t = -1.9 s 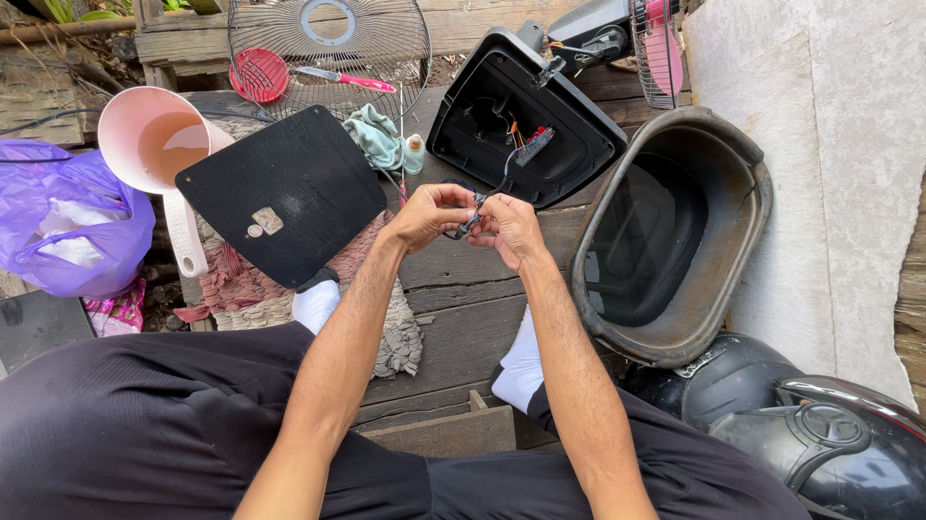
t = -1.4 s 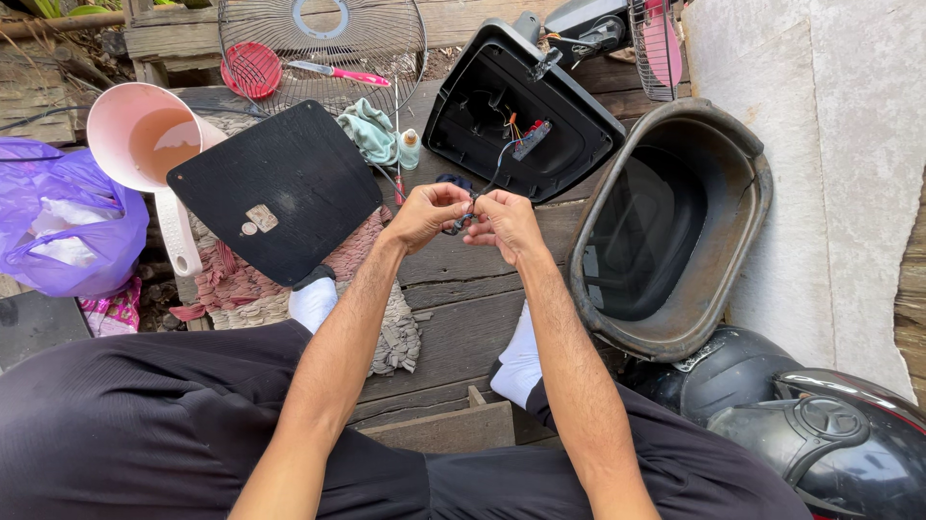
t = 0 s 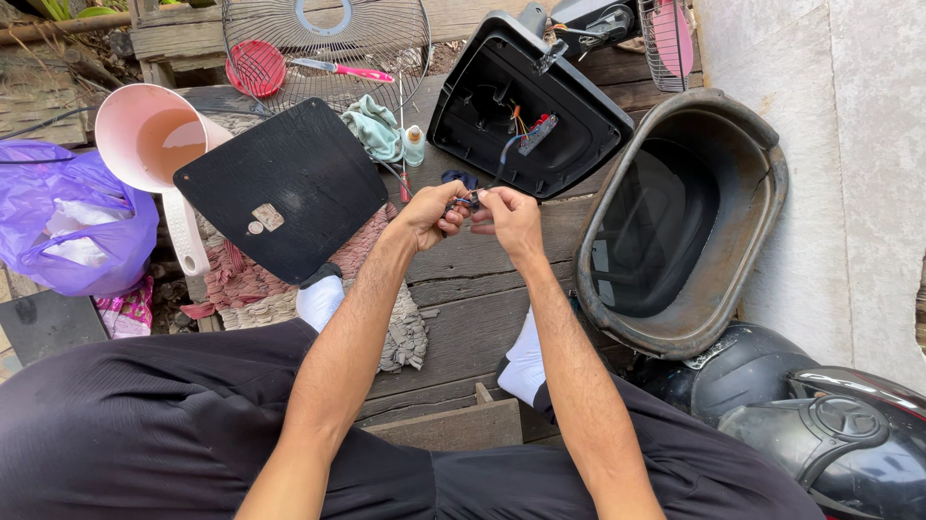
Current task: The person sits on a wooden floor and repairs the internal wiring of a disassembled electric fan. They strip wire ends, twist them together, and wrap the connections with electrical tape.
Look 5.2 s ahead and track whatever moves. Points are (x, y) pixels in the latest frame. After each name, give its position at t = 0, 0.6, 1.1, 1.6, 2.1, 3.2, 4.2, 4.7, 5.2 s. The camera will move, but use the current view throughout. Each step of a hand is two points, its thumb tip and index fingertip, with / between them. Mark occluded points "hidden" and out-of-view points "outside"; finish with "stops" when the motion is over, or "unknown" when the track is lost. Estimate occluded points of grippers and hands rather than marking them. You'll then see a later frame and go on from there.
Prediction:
black electrical wires with taped splices: (467, 201) (467, 197) (476, 196) (475, 195) (470, 199) (472, 200) (468, 183) stops
left hand: (466, 193)/(461, 203) (471, 191)/(456, 201) (473, 203)/(470, 202) (473, 195)/(470, 190) (467, 185)/(462, 182) (467, 194)/(460, 174) (463, 179)/(456, 168) (466, 177)/(452, 162) (471, 187)/(462, 165)
right hand: (481, 191)/(471, 196) (480, 201)/(477, 195) (480, 201)/(478, 203) (479, 198)/(477, 200) (475, 201)/(469, 197) (501, 198)/(498, 191) (483, 187)/(472, 176) (477, 182)/(482, 165) (482, 182)/(479, 177)

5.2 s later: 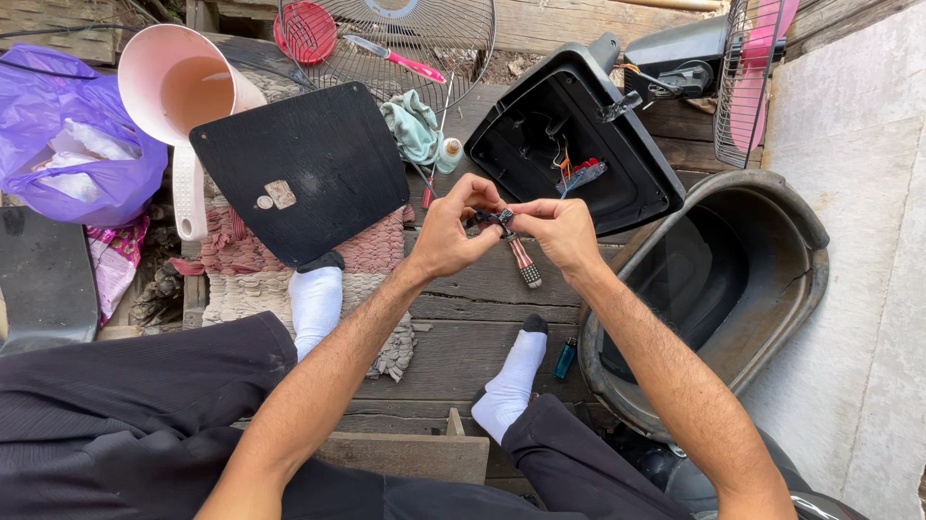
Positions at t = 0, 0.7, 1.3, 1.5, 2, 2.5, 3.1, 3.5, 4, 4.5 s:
left hand: (498, 227)/(494, 200) (494, 228)/(487, 218) (494, 224)/(505, 213) (498, 229)/(508, 217) (496, 218)/(502, 221) (492, 220)/(509, 223) (492, 218)/(502, 216) (491, 221)/(506, 223) (506, 227)/(508, 216) (509, 221)/(515, 222)

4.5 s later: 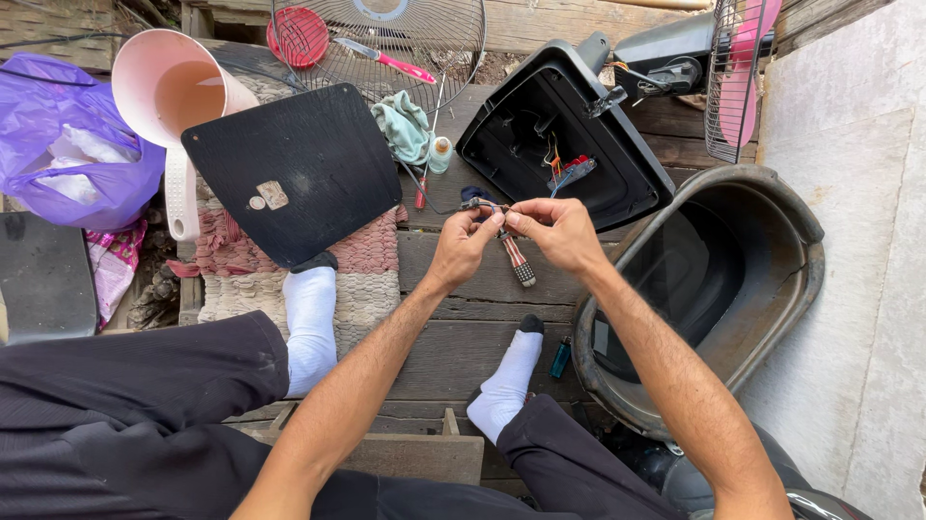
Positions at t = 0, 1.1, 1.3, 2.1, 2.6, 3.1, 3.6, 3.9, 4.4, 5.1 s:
left hand: (498, 217)/(504, 218) (496, 217)/(504, 233) (499, 229)/(499, 241) (489, 216)/(485, 235) (496, 218)/(492, 219) (491, 223)/(494, 217) (460, 209)/(487, 201) (468, 212)/(480, 184) (476, 210)/(477, 185) (480, 207)/(480, 181)
right hand: (514, 217)/(508, 212) (508, 232)/(513, 228) (507, 233)/(512, 228) (502, 232)/(500, 224) (500, 232)/(499, 233) (502, 234)/(497, 230) (505, 236)/(487, 225) (506, 235)/(491, 230) (514, 229)/(497, 220) (503, 230)/(497, 212)

